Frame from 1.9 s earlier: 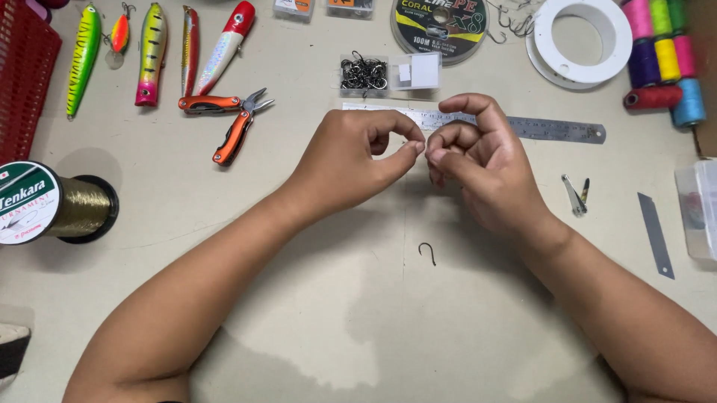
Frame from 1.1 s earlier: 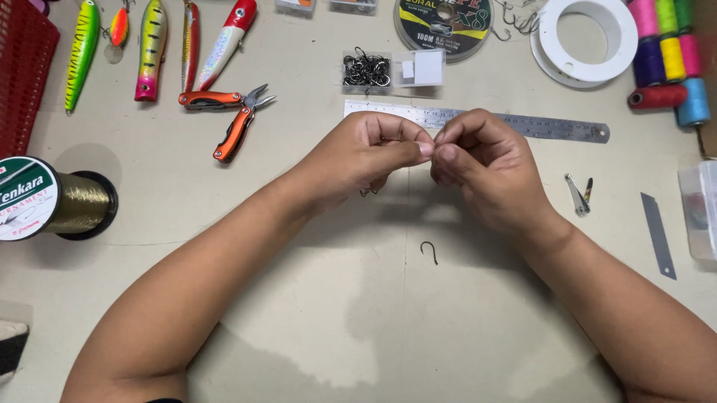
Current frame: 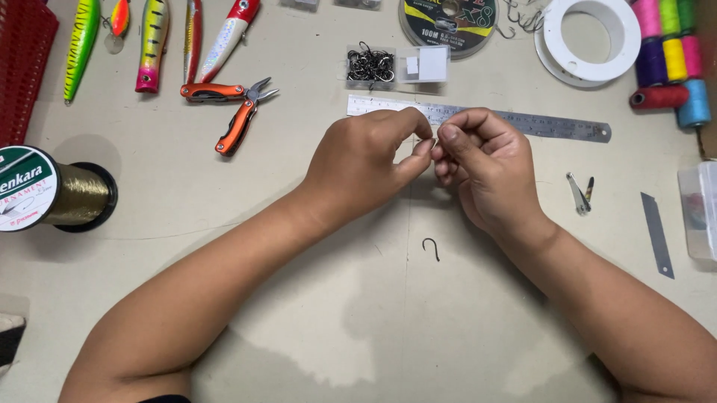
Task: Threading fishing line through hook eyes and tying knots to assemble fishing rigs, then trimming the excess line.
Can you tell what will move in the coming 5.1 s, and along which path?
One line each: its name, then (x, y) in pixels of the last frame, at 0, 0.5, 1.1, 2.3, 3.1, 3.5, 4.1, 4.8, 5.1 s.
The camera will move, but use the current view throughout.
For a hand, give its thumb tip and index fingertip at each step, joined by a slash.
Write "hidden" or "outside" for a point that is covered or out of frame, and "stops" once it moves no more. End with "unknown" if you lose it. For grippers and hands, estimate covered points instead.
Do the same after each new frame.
left hand: (420, 140)/(420, 137) (425, 135)/(426, 132) (431, 143)/(446, 141) (417, 149)/(426, 148) (424, 162)/(429, 164) (411, 150)/(417, 152) (413, 120)/(421, 143) (411, 122)/(415, 142) (408, 132)/(407, 143)
right hand: (446, 128)/(443, 127) (443, 129)/(441, 126) (439, 145)/(456, 141) (460, 131)/(459, 126) (465, 135)/(473, 102) (443, 152)/(435, 127) (447, 136)/(441, 136) (451, 135)/(449, 132) (452, 134)/(447, 131)

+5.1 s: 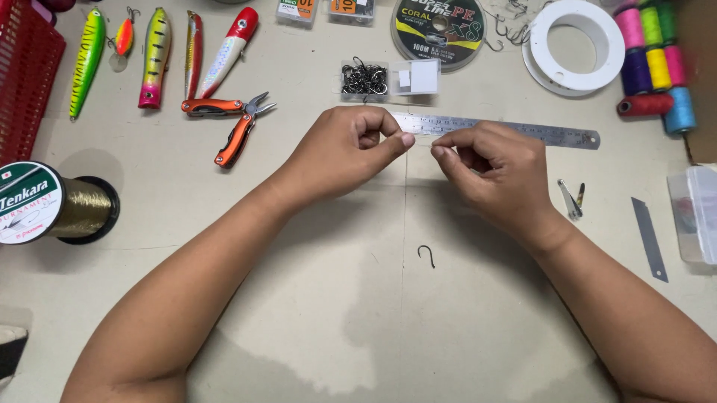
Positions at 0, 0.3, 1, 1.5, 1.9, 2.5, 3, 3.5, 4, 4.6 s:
clear fishing line rig with black hooks: (422, 144) (420, 139) (419, 141) (439, 141) (438, 151) (426, 138) (424, 136) (425, 134) (411, 134) (421, 135)
left hand: (400, 143)/(399, 153) (397, 129)/(385, 146) (391, 131)/(362, 157) (406, 135)/(382, 160) (413, 168)/(416, 159) (394, 128)/(398, 130) (401, 122)/(344, 143) (381, 118)/(339, 141) (366, 116)/(339, 150) (399, 123)/(383, 156)
right hand: (442, 144)/(437, 141) (443, 140)/(440, 137) (446, 144)/(443, 141) (480, 125)/(484, 95) (500, 115)/(494, 91) (490, 112)/(479, 95) (482, 120)/(478, 104) (489, 111)/(497, 101) (460, 140)/(452, 126) (505, 97)/(503, 82)

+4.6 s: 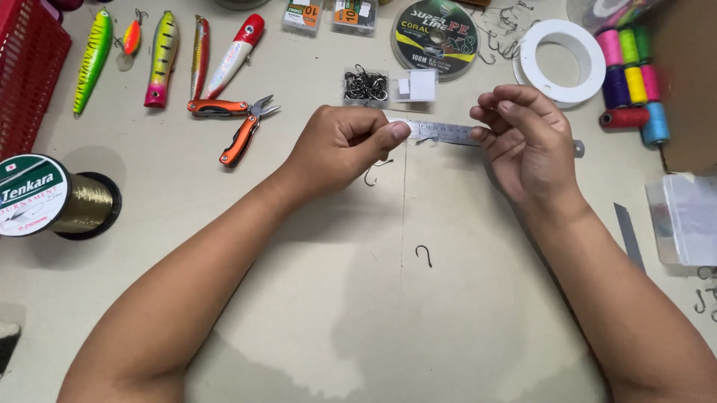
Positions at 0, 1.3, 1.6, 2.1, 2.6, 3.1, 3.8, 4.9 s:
clear fishing line rig with black hooks: (423, 139) (404, 122) (424, 153) (428, 150) (435, 155) (435, 136) (423, 162) (425, 167)
left hand: (405, 126)/(388, 157) (355, 93)/(350, 111) (380, 106)/(380, 95) (400, 154)/(403, 163) (429, 155)/(435, 149) (408, 132)/(412, 136) (415, 139)/(425, 148) (415, 157)/(426, 172)
right hand: (500, 106)/(498, 92) (457, 139)/(450, 143) (436, 154)/(430, 155) (451, 145)/(446, 140) (443, 154)/(434, 148) (463, 139)/(458, 135) (431, 164)/(427, 163) (429, 165)/(425, 159)

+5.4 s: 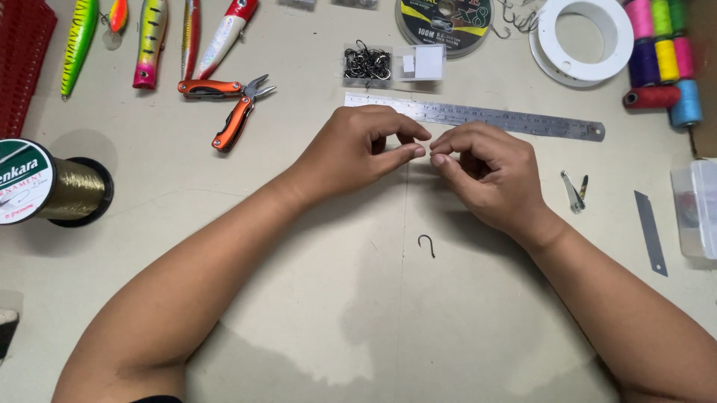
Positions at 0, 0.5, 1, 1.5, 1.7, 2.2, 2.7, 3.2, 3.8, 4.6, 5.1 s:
clear fishing line rig with black hooks: (430, 153) (434, 146) (442, 131) (418, 136) (422, 135) (431, 135) (428, 139) (431, 139) (433, 146) (434, 154) (425, 149)
left hand: (419, 147)/(425, 139) (418, 145)/(425, 145) (403, 128)/(412, 129) (407, 131)/(415, 131) (417, 130)/(424, 131) (419, 139)/(425, 137) (413, 138)/(421, 138) (420, 138)/(428, 126) (424, 146)/(427, 139) (419, 158)/(428, 159) (415, 147)/(425, 150)
right hand: (435, 152)/(433, 153) (444, 147)/(440, 139) (472, 125)/(472, 106) (435, 143)/(431, 116) (437, 142)/(430, 123) (439, 128)/(439, 121) (439, 134)/(436, 130) (441, 138)/(433, 134) (443, 143)/(435, 141) (447, 142)/(439, 141) (436, 149)/(432, 147)

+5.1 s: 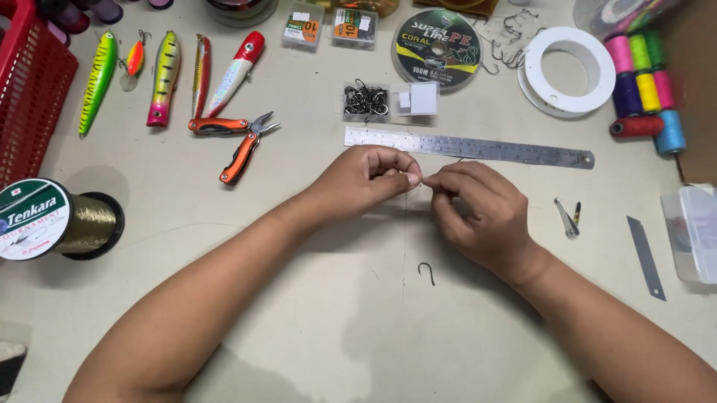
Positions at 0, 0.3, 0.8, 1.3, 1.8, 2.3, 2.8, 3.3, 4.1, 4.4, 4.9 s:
clear fishing line rig with black hooks: (422, 181) (421, 177) (420, 178) (428, 184) (432, 191) (441, 183) (441, 190) (426, 185) (427, 184) (431, 185) (433, 189)
right hand: (432, 182)/(428, 180) (430, 178)/(424, 175) (425, 181)/(426, 176) (438, 184)/(434, 184) (447, 170)/(436, 175) (452, 171)/(443, 176) (456, 172)/(449, 173) (432, 182)/(428, 180) (436, 179)/(425, 181) (441, 173)/(436, 173) (445, 180)/(443, 178)

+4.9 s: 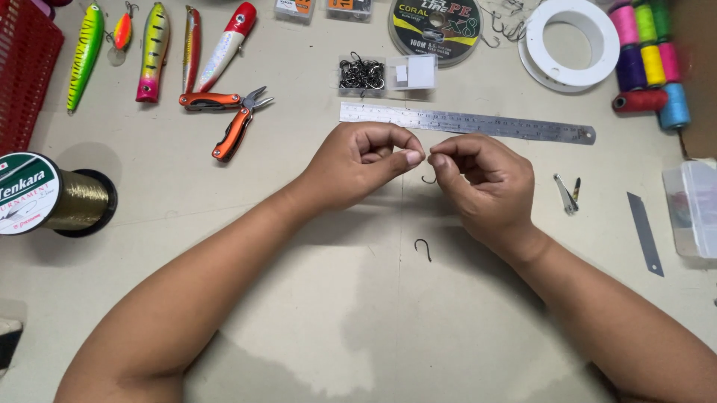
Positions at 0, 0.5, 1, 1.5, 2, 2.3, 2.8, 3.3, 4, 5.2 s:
left hand: (413, 159)/(423, 158) (410, 158)/(418, 157) (407, 152)/(415, 155) (407, 159)/(413, 157) (410, 153)/(419, 150) (410, 156)/(420, 153) (410, 156)/(420, 152) (409, 151)/(415, 148) (407, 155)/(412, 154) (405, 156)/(405, 156)
right hand: (439, 152)/(437, 150) (433, 155)/(425, 157) (427, 154)/(420, 152) (423, 155)/(421, 153) (430, 160)/(428, 157) (428, 163)/(425, 162) (431, 162)/(426, 164) (431, 155)/(425, 154) stops

